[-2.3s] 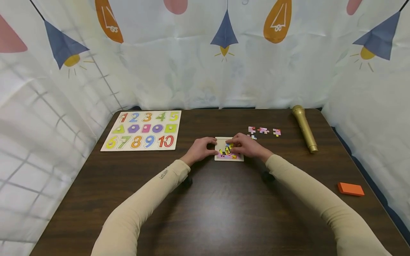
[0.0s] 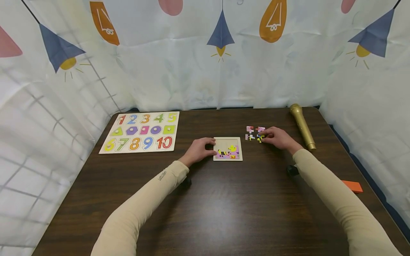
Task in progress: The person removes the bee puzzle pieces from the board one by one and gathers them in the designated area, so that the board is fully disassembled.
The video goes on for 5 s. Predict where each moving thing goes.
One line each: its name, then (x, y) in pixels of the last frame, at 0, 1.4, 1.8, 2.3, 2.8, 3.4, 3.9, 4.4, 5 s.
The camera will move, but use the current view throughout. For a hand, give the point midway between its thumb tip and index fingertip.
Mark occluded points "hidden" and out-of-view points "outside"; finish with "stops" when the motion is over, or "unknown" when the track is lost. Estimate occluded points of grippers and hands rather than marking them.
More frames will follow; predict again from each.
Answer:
right hand: (257, 138) (257, 138) (257, 138) (253, 133) (234, 141) (229, 147) (228, 150) stops

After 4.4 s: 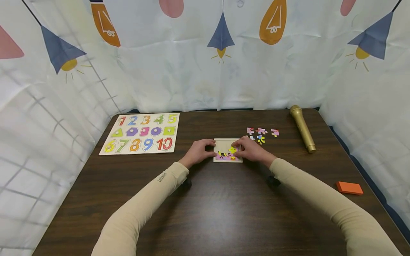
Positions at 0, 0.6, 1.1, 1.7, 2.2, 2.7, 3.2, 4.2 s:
yellow bee-face puzzle piece: (233, 150) (233, 150) (233, 150) (233, 150) (235, 146) (254, 140) (275, 141) (274, 141)
right hand: (227, 152) (227, 151) (227, 151) (227, 150) (231, 146) (252, 140) (272, 141) (272, 141)

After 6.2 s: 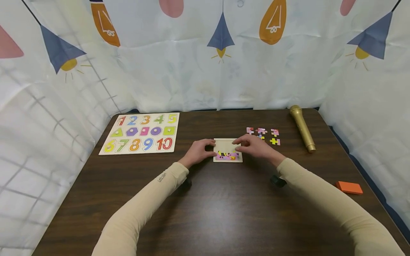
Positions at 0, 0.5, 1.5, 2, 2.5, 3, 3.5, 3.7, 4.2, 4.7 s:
pink corner puzzle piece with bee tail: (219, 156) (219, 156) (218, 156) (218, 155) (218, 156) (218, 156) (218, 155) (218, 155) (220, 153) (232, 149)
right hand: (230, 148) (215, 153) (211, 158) (211, 157) (211, 158) (210, 158) (211, 157) (211, 157) (213, 154) (225, 150)

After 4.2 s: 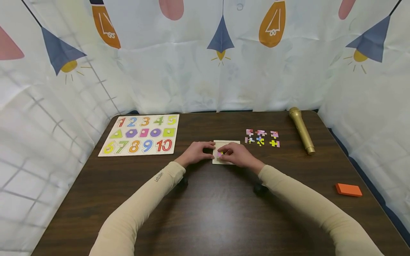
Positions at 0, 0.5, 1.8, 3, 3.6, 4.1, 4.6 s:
pink corner puzzle piece with bee tail: (220, 155) (231, 151) (249, 151) hidden (250, 150) stops
right hand: (213, 156) (225, 152) (243, 152) (238, 150) (219, 159) stops

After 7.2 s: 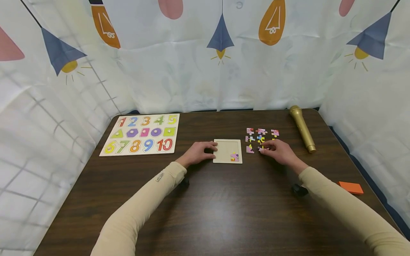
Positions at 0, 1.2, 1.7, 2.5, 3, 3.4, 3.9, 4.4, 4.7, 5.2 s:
right hand: (257, 149) (256, 151) (256, 151) (254, 150) (238, 150) (228, 154) (227, 159) stops

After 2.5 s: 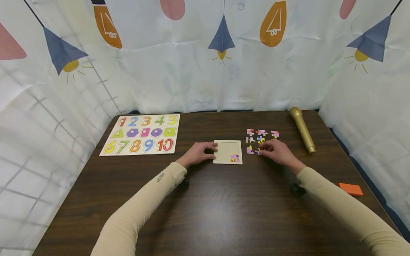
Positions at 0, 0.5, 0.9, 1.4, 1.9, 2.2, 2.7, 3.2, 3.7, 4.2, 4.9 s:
pink corner puzzle piece with honey pot: (235, 159) (235, 159) (235, 159) (235, 159) (235, 159) (235, 159) (235, 159) (235, 158) (235, 159) (246, 154) (275, 153)
right hand: (255, 151) (238, 151) (229, 155) (227, 160) (227, 160) (227, 160) (227, 160) (227, 160) (227, 160) (238, 154) (269, 154)

